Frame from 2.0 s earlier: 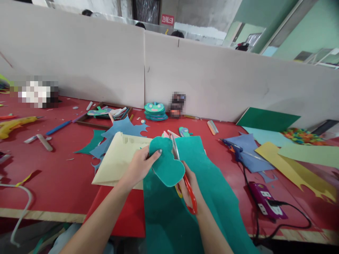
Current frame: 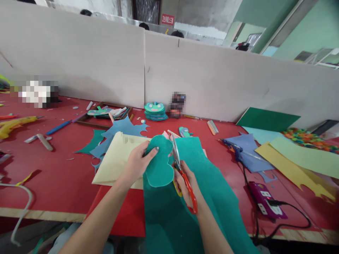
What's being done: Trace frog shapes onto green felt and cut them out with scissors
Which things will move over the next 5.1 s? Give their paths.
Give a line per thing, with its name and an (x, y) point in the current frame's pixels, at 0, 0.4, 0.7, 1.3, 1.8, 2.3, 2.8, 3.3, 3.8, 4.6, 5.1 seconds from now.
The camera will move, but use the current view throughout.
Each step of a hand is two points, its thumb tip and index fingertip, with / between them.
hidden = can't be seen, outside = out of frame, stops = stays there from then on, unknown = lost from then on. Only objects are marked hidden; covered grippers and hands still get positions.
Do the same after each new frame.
red and yellow scissors: (180, 169) (180, 169) (180, 169) (180, 168) (185, 163) (192, 160) (195, 163) (193, 155) (192, 156) (201, 139) (203, 139)
teal felt frog cutout: (159, 162) (159, 162) (159, 162) (159, 161) (160, 155) (162, 145) (154, 143) (148, 138) (143, 138) (132, 140) (132, 140)
left hand: (158, 148)/(157, 152) (158, 148)/(158, 151) (158, 147)/(157, 151) (158, 147)/(158, 150) (155, 144)/(152, 143) (155, 147)/(152, 144) (149, 147)/(149, 145) (147, 146)/(145, 141) unknown
right hand: (175, 169)/(172, 169) (175, 169)/(173, 169) (175, 168)/(173, 170) (175, 168)/(173, 170) (180, 164)/(177, 161) (188, 160)/(185, 159) (189, 160)/(188, 159) (194, 163)/(200, 153) (193, 163)/(197, 154) (203, 145)/(205, 139) (208, 145)/(206, 146)

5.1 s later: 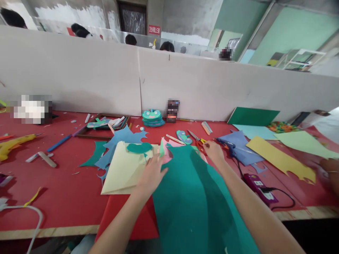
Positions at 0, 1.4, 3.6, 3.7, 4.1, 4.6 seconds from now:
large teal felt sheet: (194, 200) (183, 182) (196, 178) (199, 182) (199, 192) (192, 194)
left hand: (168, 169)/(169, 159) (154, 159)/(156, 153) (171, 172)/(172, 153) (172, 174)/(175, 158) (175, 176)/(178, 162) (170, 162)/(168, 152)
right hand: (205, 146)/(203, 146) (211, 149)/(207, 144) (222, 153)/(205, 157) unknown

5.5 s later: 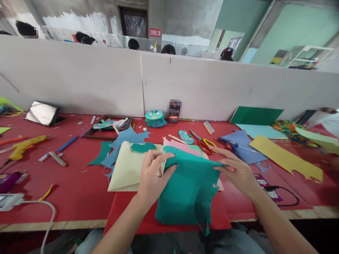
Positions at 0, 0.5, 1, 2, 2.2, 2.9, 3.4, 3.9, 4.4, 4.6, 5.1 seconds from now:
teal felt frog cutout: (143, 147) (143, 147) (143, 147) (143, 147) (143, 147) (143, 147) (143, 147) (144, 147) (170, 150) (181, 151) (185, 146)
large teal felt sheet: (188, 185) (228, 173) (207, 176) (187, 165) (189, 166) stops
left hand: (172, 164)/(173, 157) (167, 161)/(171, 157) (167, 174)/(172, 174) (173, 172)/(178, 162) (182, 177)/(183, 167) (180, 177)/(180, 167) (178, 177)/(173, 163) (148, 158)/(145, 153) (177, 174)/(175, 163) (177, 175)/(175, 163) (180, 175)/(177, 164)
right hand: (215, 166)/(212, 167) (246, 151)/(241, 151) (206, 148)/(202, 150) (192, 147)/(190, 145) (192, 146)/(186, 141) (171, 153)/(168, 145) (175, 155)/(174, 149) (181, 154)/(178, 151) unknown

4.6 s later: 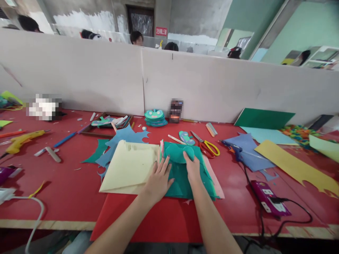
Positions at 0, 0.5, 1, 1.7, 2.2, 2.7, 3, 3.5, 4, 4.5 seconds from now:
teal felt frog cutout: (179, 153) (183, 148) (168, 156) (167, 151) (167, 155) (154, 143) (149, 138) stops
large teal felt sheet: (185, 174) (185, 174) (185, 174) (185, 174) (185, 174) (185, 174) (185, 174) (185, 174) (185, 174) (190, 167)
left hand: (174, 179)/(172, 165) (176, 179)/(175, 167) (158, 156)/(157, 159) (156, 156)/(156, 154) (157, 155)/(157, 154) unknown
right hand: (184, 152)/(183, 153) (187, 151)/(187, 150) (180, 154)/(176, 156) (181, 154)/(177, 151) (177, 155)/(176, 159) (179, 156)/(176, 158) (177, 160)/(175, 161) (176, 167)/(174, 165) (172, 184)/(175, 168) (179, 185)/(179, 164)

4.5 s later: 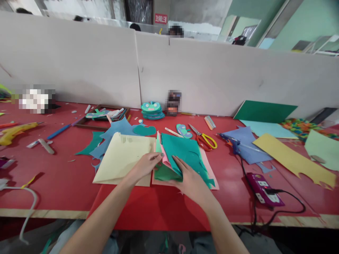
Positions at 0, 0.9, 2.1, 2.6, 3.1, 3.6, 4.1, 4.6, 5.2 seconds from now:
large teal felt sheet: (185, 159) (210, 140) (218, 126) (235, 130) (216, 124) (230, 128) (216, 123) (195, 134) (230, 121)
pink felt sheet: (167, 160) (200, 143) (213, 144) (226, 146) (205, 145) (218, 147) (206, 134) (191, 139) (219, 134)
light green felt sheet: (163, 168) (179, 160) (179, 160) (179, 160) (179, 160) (179, 160) (179, 160) (175, 160) (180, 145)
left hand: (164, 155)/(164, 162) (159, 161)/(155, 155) (162, 165)/(157, 160) (161, 165)/(157, 160) (161, 165)/(157, 160) (161, 165)/(157, 160) (161, 165)/(156, 161) (163, 164)/(158, 161) (158, 150)/(160, 149)
right hand: (173, 176)/(174, 156) (210, 156)/(211, 151) (230, 153)/(230, 143) (243, 159)/(244, 144) (227, 152)/(227, 147) (242, 156)/(241, 147) (221, 154)/(221, 140) (201, 155)/(201, 148) (230, 155)/(231, 146)

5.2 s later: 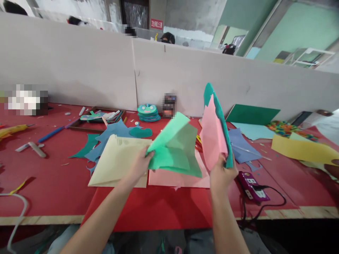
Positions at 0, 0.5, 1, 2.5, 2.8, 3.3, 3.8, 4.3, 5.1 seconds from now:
large teal felt sheet: (221, 123) (179, 153) (174, 156) (172, 196) stops
pink felt sheet: (212, 135) (157, 161) (157, 162) (144, 206) stops
light green felt sheet: (176, 146) (105, 107) (107, 108) (165, 148) (166, 147) (169, 151) (169, 151) (166, 151) (169, 140)
left hand: (154, 151)/(156, 151) (104, 134)/(102, 133) (106, 134)/(104, 134) (149, 156)/(149, 154) (150, 156)/(150, 154) (154, 160)/(154, 156) (154, 161)/(154, 156) (154, 159)/(154, 156) (152, 151)/(152, 147)
right hand: (221, 154)/(223, 147) (185, 178)/(169, 158) (187, 182)/(169, 162) (189, 159)/(187, 156) (188, 160)/(186, 155) (192, 162)/(189, 154) (188, 130)/(183, 126) (182, 150)/(180, 159) (172, 160)/(169, 154)

